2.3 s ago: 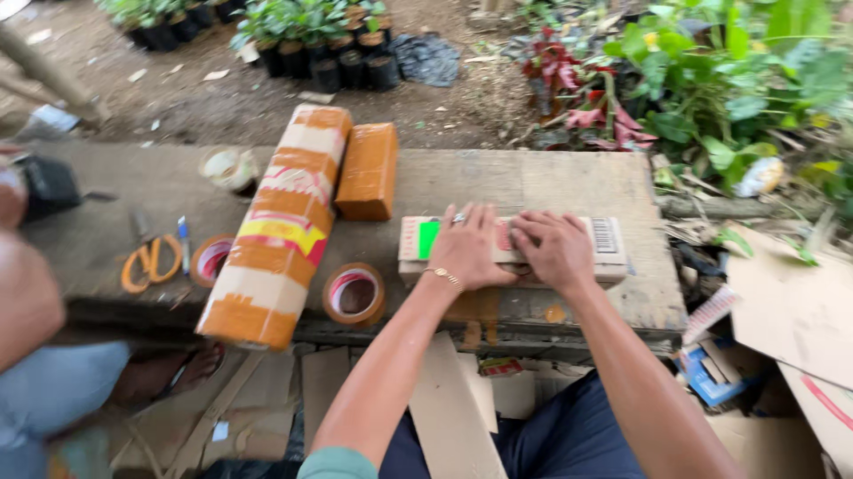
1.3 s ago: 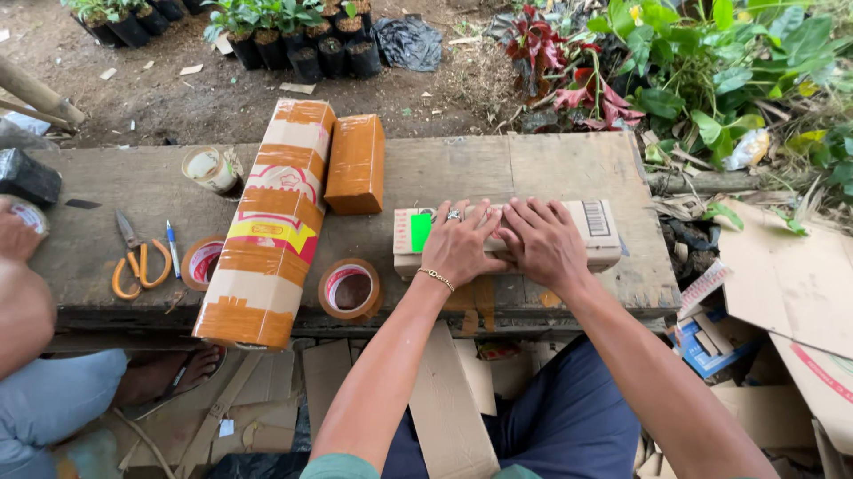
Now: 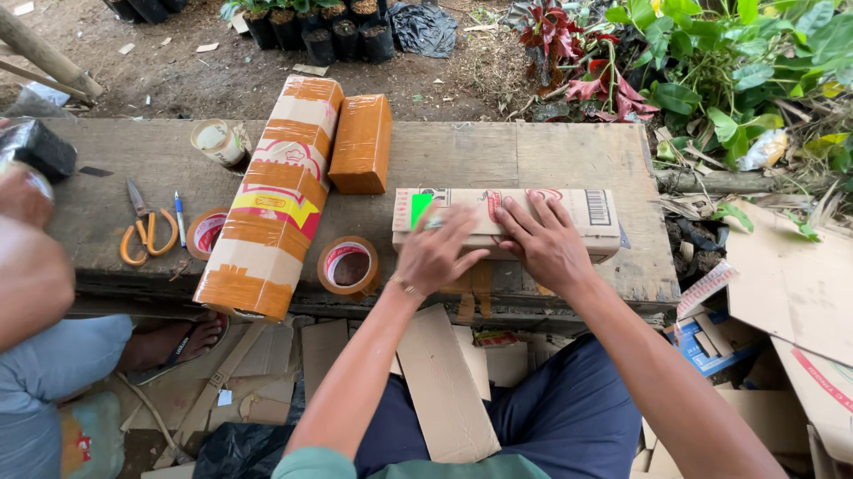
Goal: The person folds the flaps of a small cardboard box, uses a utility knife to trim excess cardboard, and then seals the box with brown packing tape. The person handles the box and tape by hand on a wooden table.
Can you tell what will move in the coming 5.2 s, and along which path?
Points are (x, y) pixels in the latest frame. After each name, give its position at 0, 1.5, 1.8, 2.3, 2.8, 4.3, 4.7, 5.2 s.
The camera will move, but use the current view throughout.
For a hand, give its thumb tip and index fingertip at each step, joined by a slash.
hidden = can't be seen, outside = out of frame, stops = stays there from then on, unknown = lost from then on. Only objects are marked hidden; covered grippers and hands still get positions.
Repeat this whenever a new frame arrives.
brown packing tape roll: (348, 266) (513, 178) (516, 182) (535, 167) (541, 159) (504, 130) (505, 130) (516, 135)
left hand: (482, 251)/(472, 218) (533, 217)/(502, 143) (534, 220)/(502, 138) (507, 172)/(477, 130) (503, 156)/(506, 150) (509, 168)/(504, 148) (504, 166)/(500, 139) (514, 174)/(519, 158)
right hand: (503, 244)/(499, 210) (591, 145)/(564, 165) (570, 147)/(542, 157) (559, 173)/(542, 164) (534, 177)/(530, 154) (521, 161)/(525, 138) (517, 165)/(518, 146) (531, 160)/(528, 141)

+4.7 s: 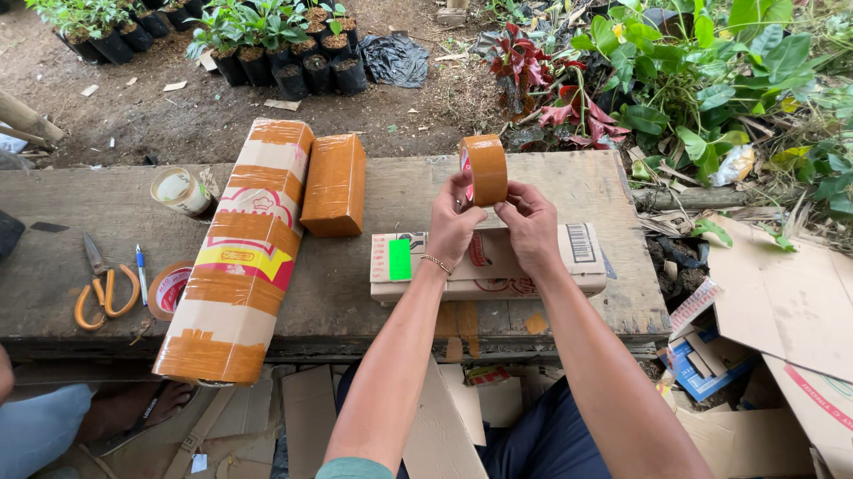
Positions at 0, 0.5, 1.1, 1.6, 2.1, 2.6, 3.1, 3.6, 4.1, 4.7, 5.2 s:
brown packing tape roll: (484, 169) (495, 174) (496, 169) (498, 172) (496, 176) stops
left hand: (484, 206)/(479, 178) (496, 214)/(499, 197) (492, 200)/(492, 183) (494, 201)/(488, 186) (497, 203)/(496, 196) (499, 204)/(504, 187) (498, 208)/(499, 193) (492, 210)/(491, 193) stops
right hand: (498, 204)/(498, 184) (512, 199)/(508, 179) (501, 202)/(504, 179) (503, 205)/(519, 172) (505, 203)/(524, 177) (504, 203)/(520, 179) (508, 204)/(521, 174) (508, 205)/(517, 179) (510, 205)/(515, 183) (508, 205)/(517, 181) (510, 204)/(521, 188)

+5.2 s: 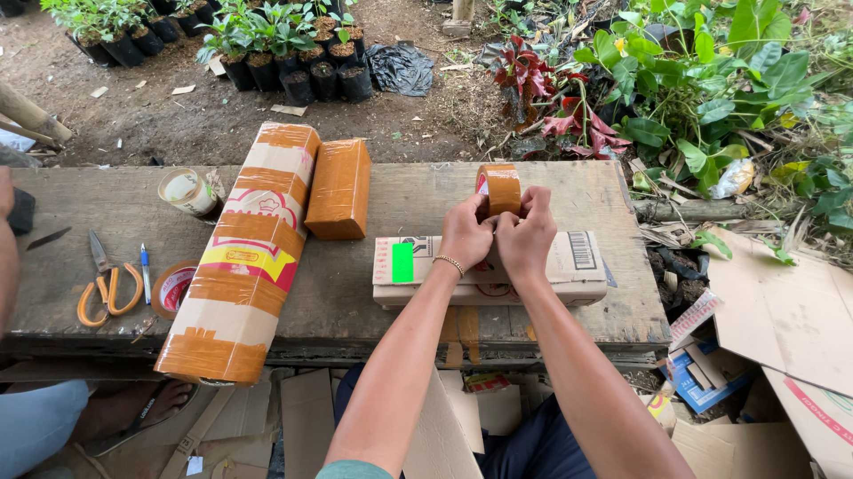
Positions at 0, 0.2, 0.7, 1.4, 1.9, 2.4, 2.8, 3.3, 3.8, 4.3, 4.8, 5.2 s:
right hand: (513, 212)/(524, 196) (513, 214)/(520, 192) (514, 213)/(520, 199) (512, 215)/(514, 198) (512, 217)/(513, 192) (511, 221)/(508, 189) (508, 219)/(504, 196) (503, 218)/(499, 195) (502, 219)/(498, 193) (502, 218)/(498, 194) (502, 219)/(495, 197) (505, 218)/(504, 189)

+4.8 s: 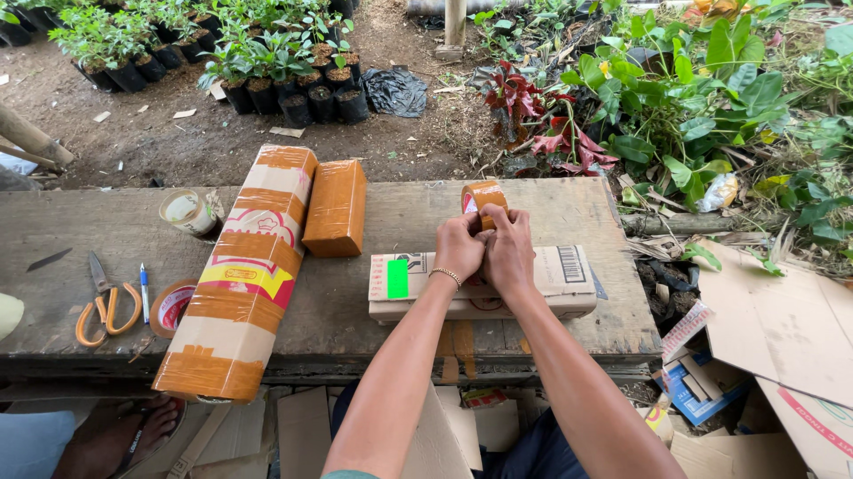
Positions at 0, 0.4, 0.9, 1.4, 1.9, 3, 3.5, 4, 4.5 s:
right hand: (493, 232)/(486, 211) (496, 231)/(494, 203) (496, 230)/(494, 213) (496, 230)/(495, 213) (498, 231)/(497, 209) (498, 231)/(498, 206) (499, 230)/(505, 208) stops

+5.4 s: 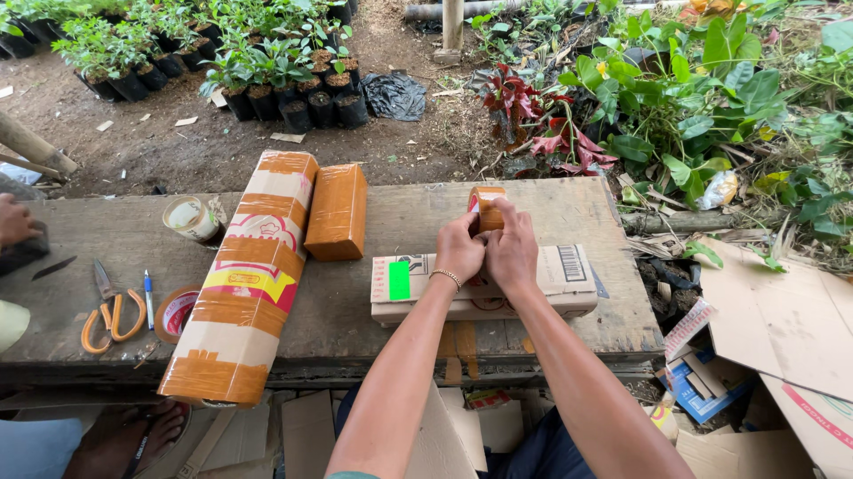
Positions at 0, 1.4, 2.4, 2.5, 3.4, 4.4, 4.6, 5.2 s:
right hand: (497, 231)/(497, 205) (491, 232)/(487, 210) (488, 234)/(487, 216) (489, 234)/(487, 219) (491, 237)/(496, 212) (494, 229)/(504, 202) stops

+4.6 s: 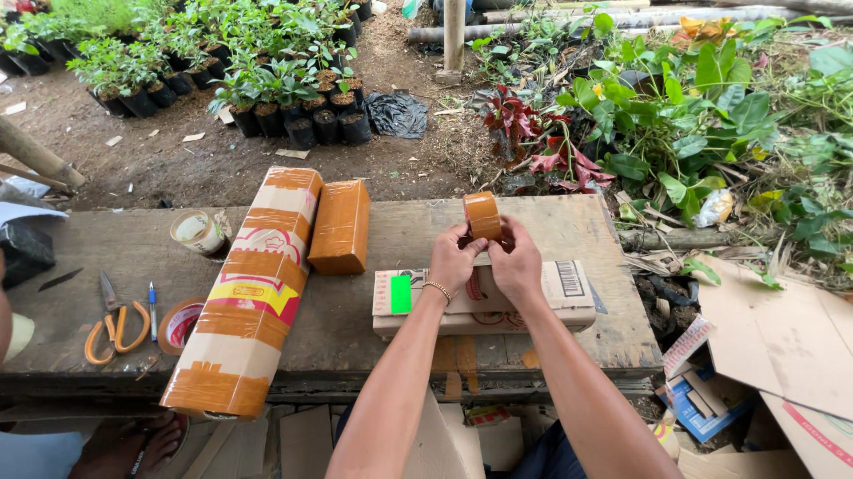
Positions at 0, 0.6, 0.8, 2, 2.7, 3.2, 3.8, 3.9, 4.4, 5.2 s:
brown packing tape roll: (482, 217) (481, 218) (482, 215) (484, 233) stops
left hand: (484, 242)/(483, 226) (477, 246)/(477, 225) (481, 240)/(478, 218) (486, 240)/(482, 217) (469, 222)/(470, 219) (475, 216)/(474, 222) (477, 216)/(478, 214) (478, 214)/(477, 213) (483, 227)/(478, 214) (480, 227)/(477, 226)
right hand: (495, 240)/(503, 214) (495, 236)/(504, 220) (492, 240)/(510, 211) (488, 243)/(487, 230) stops

